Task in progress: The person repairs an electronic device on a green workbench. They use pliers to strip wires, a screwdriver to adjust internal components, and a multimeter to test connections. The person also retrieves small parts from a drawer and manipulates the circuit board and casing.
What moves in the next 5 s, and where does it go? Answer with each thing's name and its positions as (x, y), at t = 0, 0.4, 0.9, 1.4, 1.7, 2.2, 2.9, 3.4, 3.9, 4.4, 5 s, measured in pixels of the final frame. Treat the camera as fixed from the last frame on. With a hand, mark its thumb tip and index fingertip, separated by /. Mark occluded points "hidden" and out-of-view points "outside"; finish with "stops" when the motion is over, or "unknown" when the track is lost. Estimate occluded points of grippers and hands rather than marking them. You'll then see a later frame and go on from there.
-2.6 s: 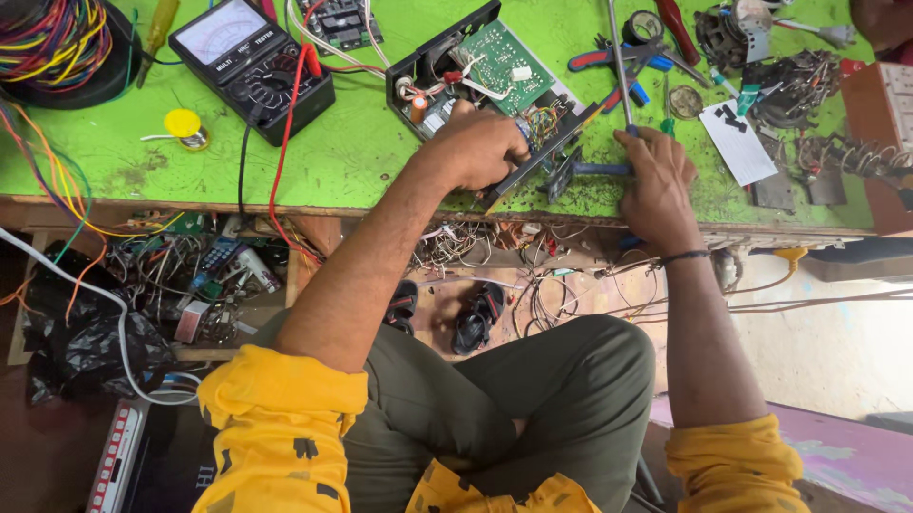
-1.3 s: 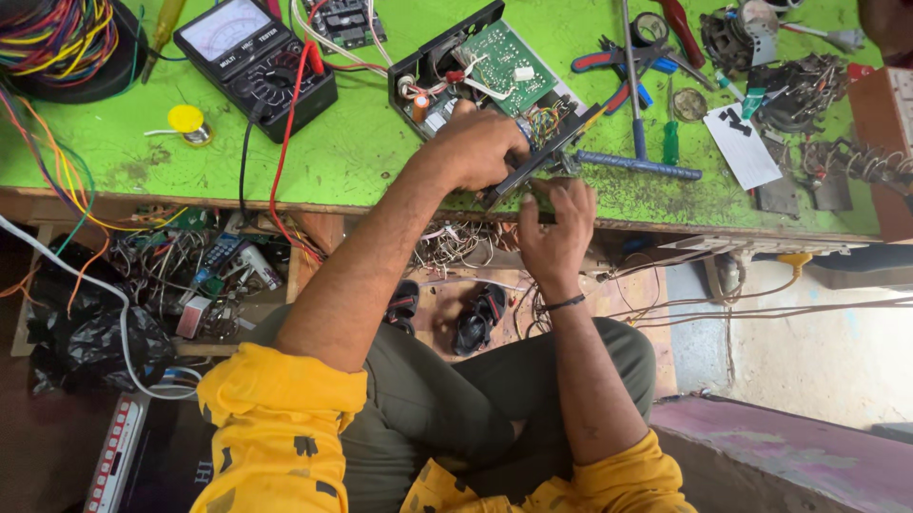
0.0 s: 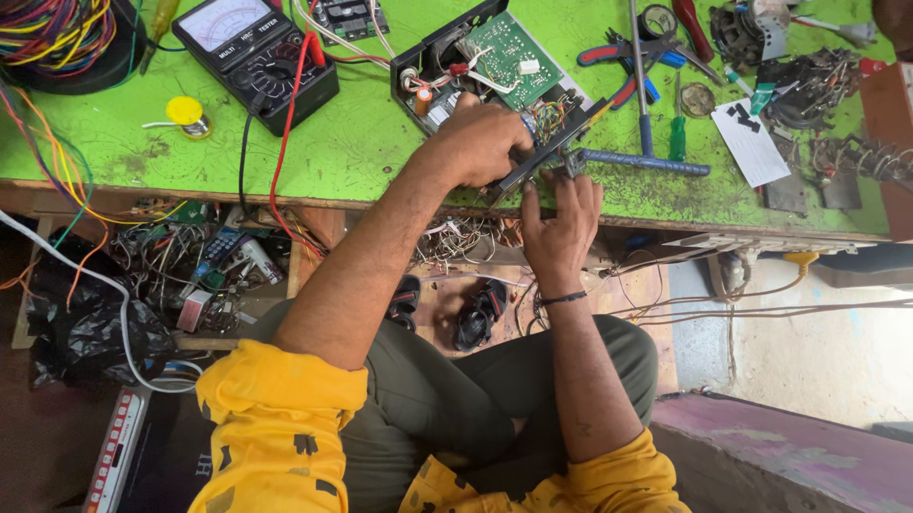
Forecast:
T-handle socket wrench with blue handle: (642, 108) (642, 108) (642, 108) (642, 108) (642, 108) (642, 108) (642, 108) (641, 109) (712, 93) (640, 339) (619, 298)
left hand: (509, 175)/(520, 170) (510, 177)/(518, 172) (506, 174)/(521, 169) (505, 171)/(523, 167) (502, 168)/(517, 167) (502, 169)/(518, 166) (500, 159)/(516, 165) (498, 164)/(522, 166) (500, 166)/(517, 161) (486, 165)/(512, 166) (489, 171)/(507, 171)
right hand: (530, 186)/(541, 177) (527, 187)/(537, 182) (529, 188)/(539, 181) (529, 186)/(540, 179) (530, 185)/(539, 178) (529, 185)/(537, 177) (528, 184)/(537, 176) (642, 177)/(641, 135) (713, 151)/(729, 143) (690, 393)/(679, 375) (668, 347)/(655, 331)

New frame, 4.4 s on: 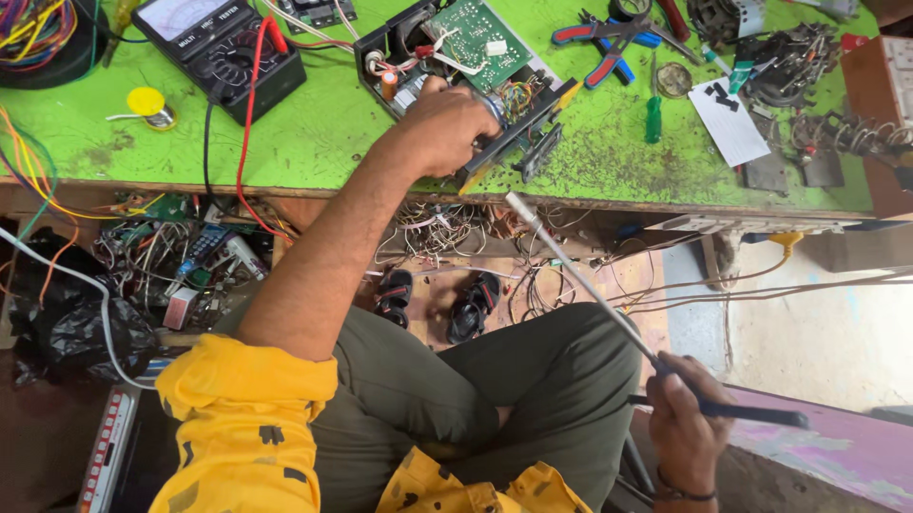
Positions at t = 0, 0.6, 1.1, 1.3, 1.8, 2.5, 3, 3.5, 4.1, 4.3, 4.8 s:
T-handle socket wrench with blue handle: (623, 325) (604, 285) (598, 283) (596, 282) (602, 281) (601, 288) (599, 284) (588, 278) (607, 276) (607, 276) (595, 284)
right hand: (675, 378)/(664, 360) (654, 332)/(641, 317) (651, 323)/(639, 311) (644, 322)/(634, 313) (641, 328)/(638, 307) (647, 342)/(629, 322) (629, 327)/(636, 314) (619, 328)/(621, 305) (670, 314)/(646, 305) (655, 326)/(649, 310) (655, 328)/(628, 319)

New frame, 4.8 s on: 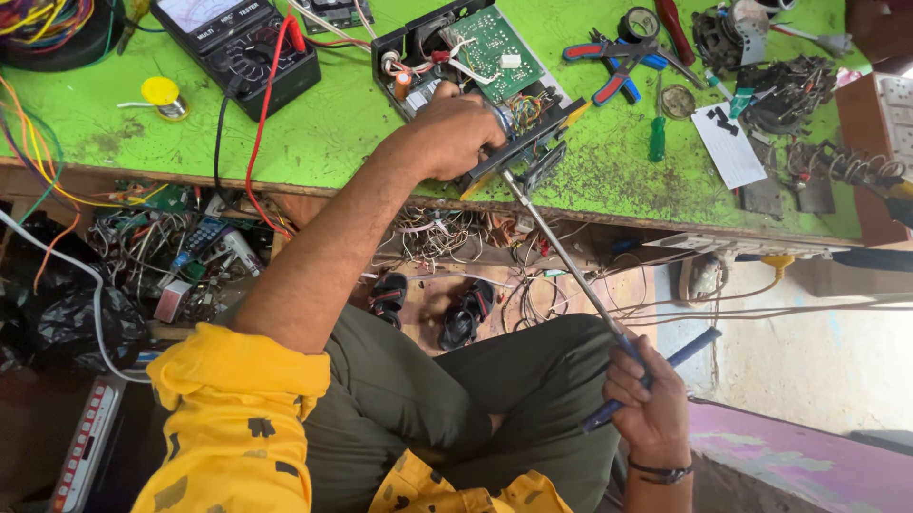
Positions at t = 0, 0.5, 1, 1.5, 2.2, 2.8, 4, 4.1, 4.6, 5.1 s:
T-handle socket wrench with blue handle: (592, 296) (616, 287) (629, 291) (624, 297) (604, 293) (582, 290) (726, 182) (705, 124) (639, 92) (646, 109)
small black audio player module with circuit board: (542, 167) (542, 167) (539, 162) (536, 130) (540, 130) (535, 138) (543, 132) stops
left hand: (478, 165)/(495, 168) (515, 148)/(515, 139) (518, 170)/(512, 151) (547, 119)/(500, 124) (537, 120)/(487, 119) (546, 139)/(508, 111) (552, 139)/(496, 144) (553, 137)/(499, 145) (558, 130)/(495, 145) (550, 118)/(506, 129)
right hand: (649, 343)/(623, 332) (665, 345)/(641, 325) (660, 347)/(640, 326) (658, 357)/(641, 333) (642, 343)/(623, 323) (617, 333)/(595, 317) (715, 247)/(717, 228) (695, 191)/(689, 161) (652, 165)/(634, 125) (520, 161)/(529, 160)

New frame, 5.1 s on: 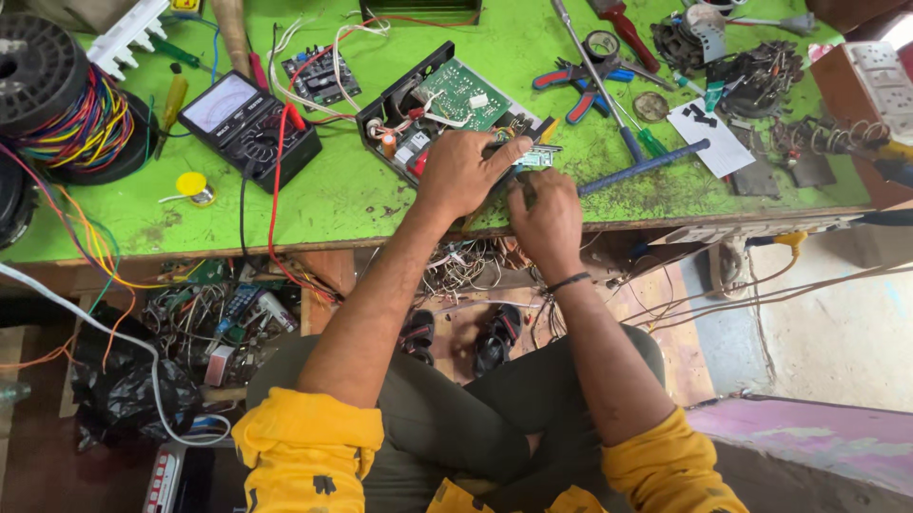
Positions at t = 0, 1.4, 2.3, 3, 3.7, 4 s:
left hand: (530, 144)/(494, 160) (532, 147)/(489, 168) stops
right hand: (514, 186)/(522, 184) (519, 193)/(523, 179) (515, 186)/(524, 183) (537, 189)/(544, 181) (519, 191)/(531, 186) (513, 185)/(531, 171)

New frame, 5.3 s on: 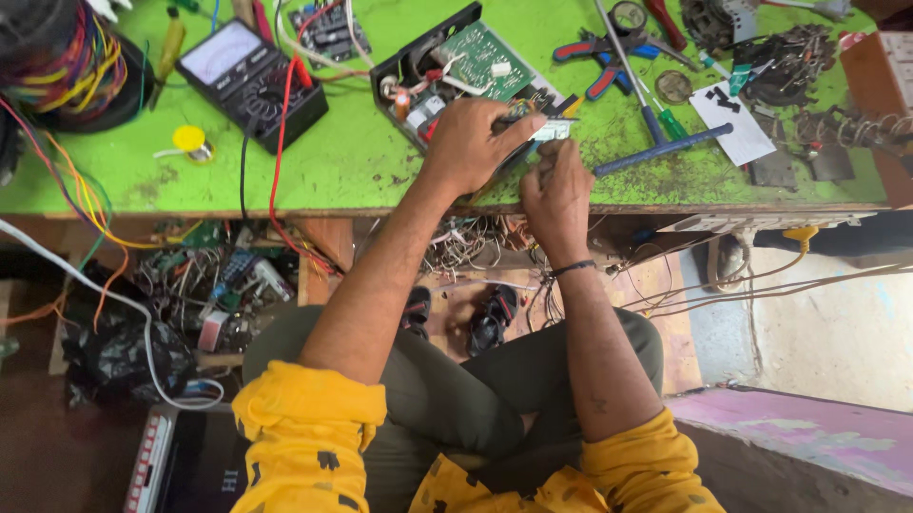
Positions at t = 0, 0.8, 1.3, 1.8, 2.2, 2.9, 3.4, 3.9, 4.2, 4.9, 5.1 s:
small black audio player module with circuit board: (548, 127) (511, 131) (491, 146) (500, 160) (494, 165) (487, 169) (487, 171) (496, 185) stops
left hand: (543, 121)/(495, 141) (469, 145)/(492, 128) (465, 142)/(506, 114) (467, 138)/(484, 131) (463, 137)/(484, 127) (463, 140)/(477, 133) (459, 135)/(477, 134) (470, 143)/(483, 134) (461, 149)/(481, 143) stops
right hand: (532, 170)/(544, 155) (515, 152)/(555, 104) (518, 168)/(527, 114) (523, 176)/(513, 115) (523, 175)/(511, 124) (505, 183)/(515, 151) (503, 189)/(508, 163) (519, 192)/(513, 166) (524, 185)/(509, 170) (517, 184)/(493, 170) (516, 184)/(501, 170)

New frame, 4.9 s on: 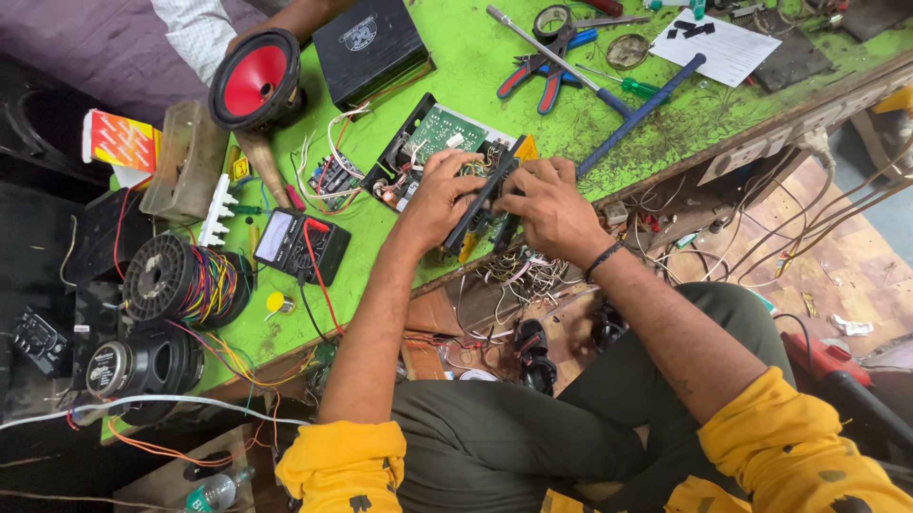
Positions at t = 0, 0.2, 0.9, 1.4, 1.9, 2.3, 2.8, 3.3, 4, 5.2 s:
right hand: (528, 212)/(499, 212) (526, 213)/(505, 209) (521, 229)/(504, 194) (520, 231)/(504, 189) (521, 229)/(508, 193) (520, 229)/(507, 195) (516, 228)/(507, 191) (517, 226)/(506, 193) (518, 224)/(503, 201) (517, 229)/(493, 187)

